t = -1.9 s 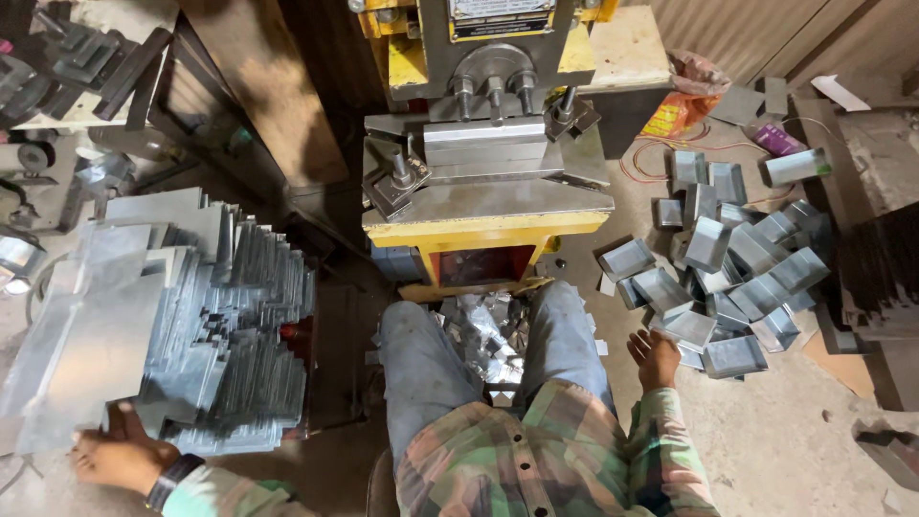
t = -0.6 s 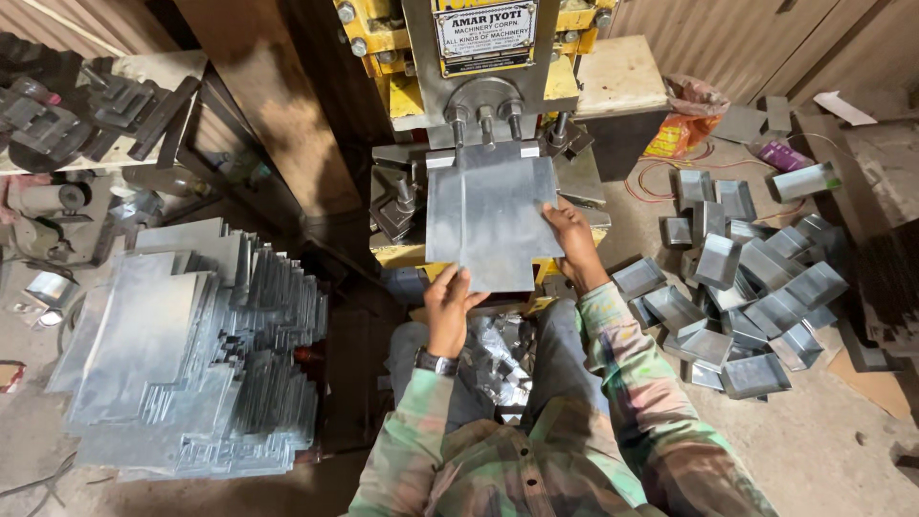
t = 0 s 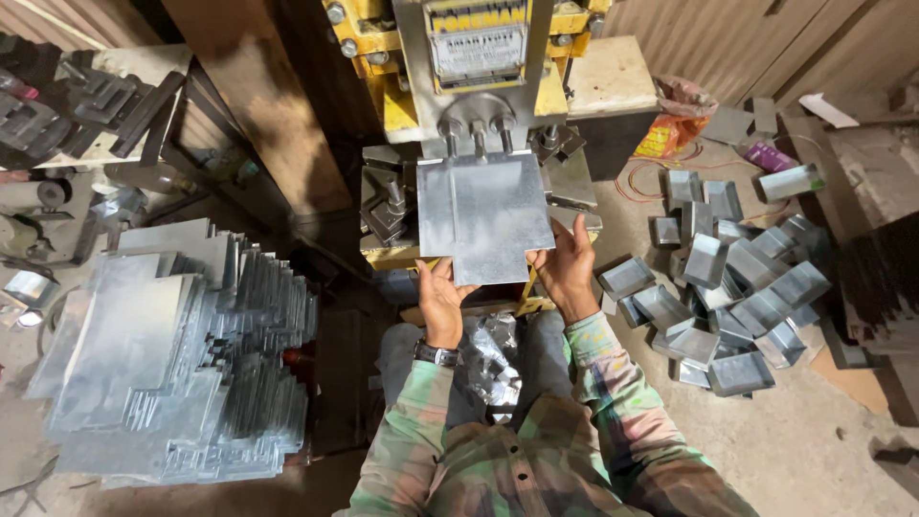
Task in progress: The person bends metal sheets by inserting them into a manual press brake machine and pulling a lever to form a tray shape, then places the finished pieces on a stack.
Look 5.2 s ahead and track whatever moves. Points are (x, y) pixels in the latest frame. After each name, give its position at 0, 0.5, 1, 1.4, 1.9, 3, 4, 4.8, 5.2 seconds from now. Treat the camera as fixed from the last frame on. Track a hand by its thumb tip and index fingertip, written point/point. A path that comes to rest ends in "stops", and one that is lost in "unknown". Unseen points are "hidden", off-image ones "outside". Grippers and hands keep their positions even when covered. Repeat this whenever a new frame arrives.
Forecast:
notched galvanized metal sheet: (484, 213) (482, 203) (522, 296) (478, 220) (484, 202) (525, 183) (486, 195) (466, 253) (471, 185)
left hand: (417, 265)/(459, 248) (485, 255)/(486, 238) (438, 244)/(457, 234) (425, 254)/(431, 247) (406, 246)/(432, 240) (404, 271)/(451, 263) (396, 313)/(437, 306) (389, 238)/(425, 232) (453, 211)/(455, 208)
right hand: (582, 214)/(531, 211) (587, 210)/(532, 206) (607, 264)/(586, 250) (543, 235)/(537, 219) (583, 213)/(532, 203) (576, 222)/(573, 224) (504, 217)/(485, 220) (524, 213)/(518, 230) (561, 204)/(523, 198)

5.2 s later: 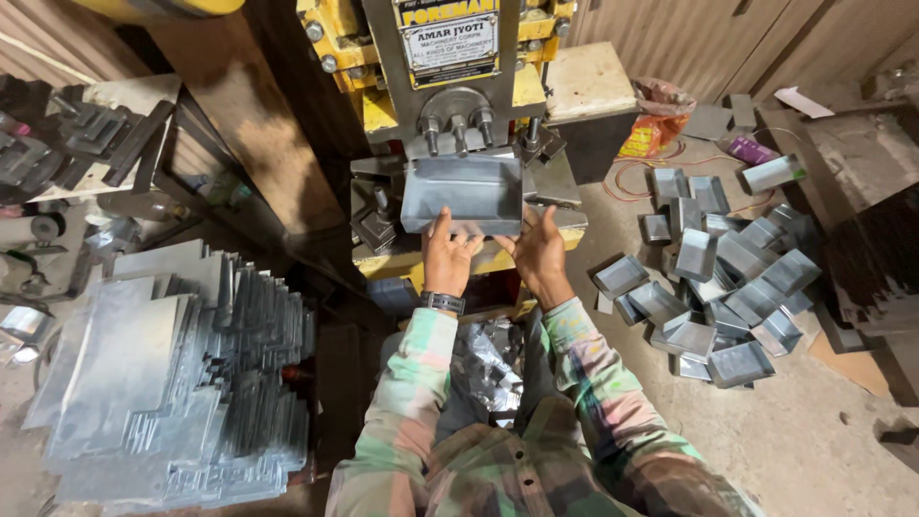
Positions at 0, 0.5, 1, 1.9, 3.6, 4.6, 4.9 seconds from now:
notched galvanized metal sheet: (462, 194) (468, 183) (468, 190) (556, 245) (712, 297) stops
notched galvanized metal sheet: (108, 362) (108, 362) (108, 362) (108, 362) hidden (463, 263) (497, 267)
left hand: (446, 220)/(449, 217) (418, 225)/(413, 221) (418, 229)/(413, 227) (466, 322)/(463, 299) unknown
right hand: (550, 208)/(513, 204) (517, 209)/(523, 200) (524, 210)/(526, 210) (601, 259)/(627, 242) (658, 342)/(656, 339) (520, 306)/(502, 288) (559, 295)/(549, 282)

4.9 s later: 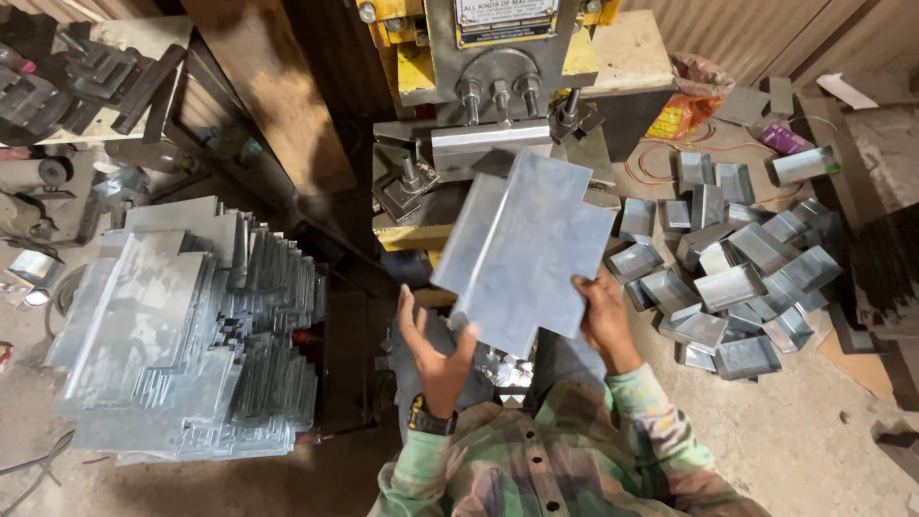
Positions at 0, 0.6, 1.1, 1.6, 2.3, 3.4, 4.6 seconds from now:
notched galvanized metal sheet: (524, 251) (498, 268) (502, 224) (493, 199) (495, 196) (521, 258) (501, 144)
left hand: (475, 331)/(431, 299) (492, 331)/(478, 303) (502, 294)/(475, 261) (479, 267)/(486, 268) (430, 259)/(479, 242) (421, 218)/(460, 222) (386, 224)/(447, 206)
right hand: (578, 281)/(567, 266) (565, 289)/(558, 274) (561, 242)/(552, 226) (546, 212)/(538, 200) (594, 186)/(535, 193) (590, 246)/(585, 237) (613, 187)/(531, 191)

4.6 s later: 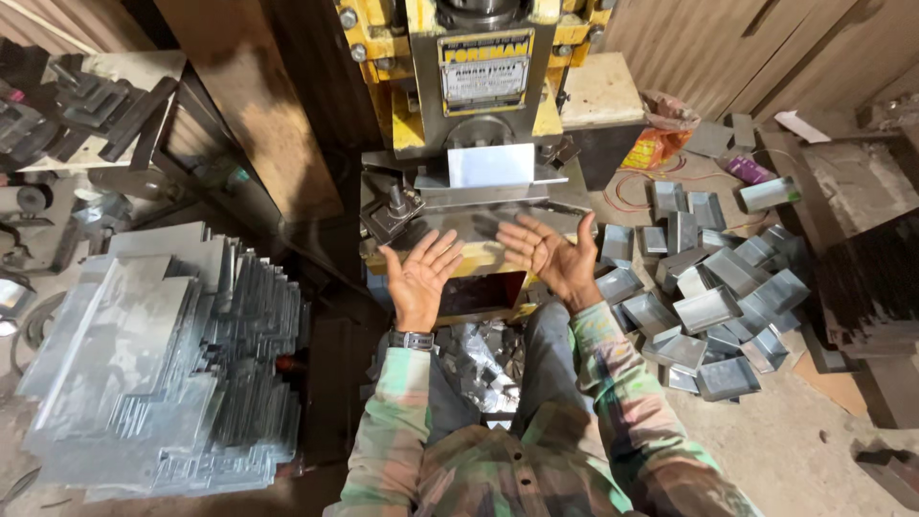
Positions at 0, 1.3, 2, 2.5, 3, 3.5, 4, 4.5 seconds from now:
notched galvanized metal sheet: (490, 175) (470, 201) (479, 194) (472, 259) (476, 214) (481, 190) (479, 184) (500, 180)
left hand: (379, 251)/(438, 234) (426, 331)/(446, 319) (423, 320)/(453, 311) (380, 251)/(427, 250) (478, 244)/(464, 243) (429, 228)/(426, 226) (428, 223)/(424, 221) (471, 249)/(441, 207)
right hand: (596, 215)/(518, 219) (480, 231)/(463, 245) (493, 214)/(478, 214) (531, 247)/(540, 262) (565, 229)/(530, 222) (534, 217)/(537, 212) (537, 210)/(539, 212) (536, 221)/(570, 177)

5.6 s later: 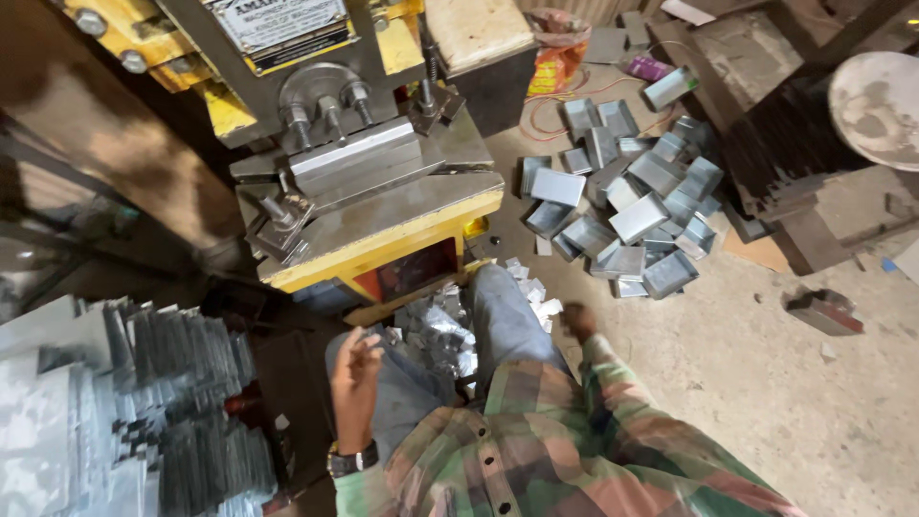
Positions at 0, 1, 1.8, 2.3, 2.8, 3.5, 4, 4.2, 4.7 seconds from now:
notched galvanized metal sheet: (36, 431) (8, 462) (1, 446) outside (280, 308) (372, 211) (380, 213) (369, 172) (422, 184)
left hand: (372, 358)/(358, 330) (110, 449)/(3, 467) (54, 498)/outside outside (311, 414)/(284, 409) (365, 275)/(382, 262) (330, 288)/(378, 253) (341, 286)/(383, 245) (414, 244)/(410, 231)
right hand: (552, 302)/(552, 295) (528, 305)/(527, 304) (544, 301)/(540, 299) (550, 286)/(539, 283) (472, 279)/(448, 275) (438, 210)/(423, 212) (472, 177)/(424, 195) (477, 179)/(423, 199) (510, 190)/(461, 200)

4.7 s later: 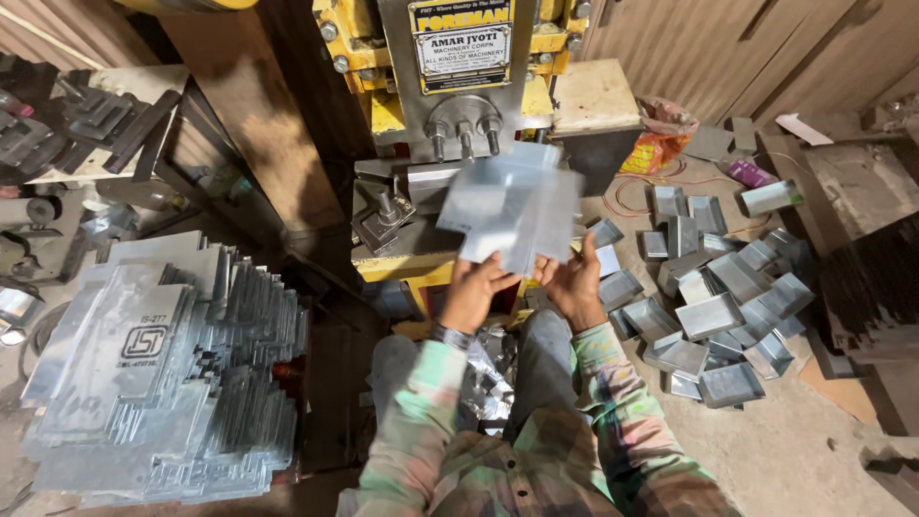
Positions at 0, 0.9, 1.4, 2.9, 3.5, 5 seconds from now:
notched galvanized metal sheet: (513, 208) (473, 210) (485, 173) (469, 210) (470, 189) (469, 195)
left hand: (494, 258)/(493, 246) (430, 260)/(434, 262) (398, 255)/(444, 239) (420, 313)/(445, 303) (413, 295)/(450, 289) (419, 230)/(410, 230)
right hand: (593, 233)/(544, 231) (534, 237)/(512, 234) (581, 220)/(515, 217) (488, 235)/(468, 231) (477, 205)/(466, 212) (523, 217)/(525, 217)

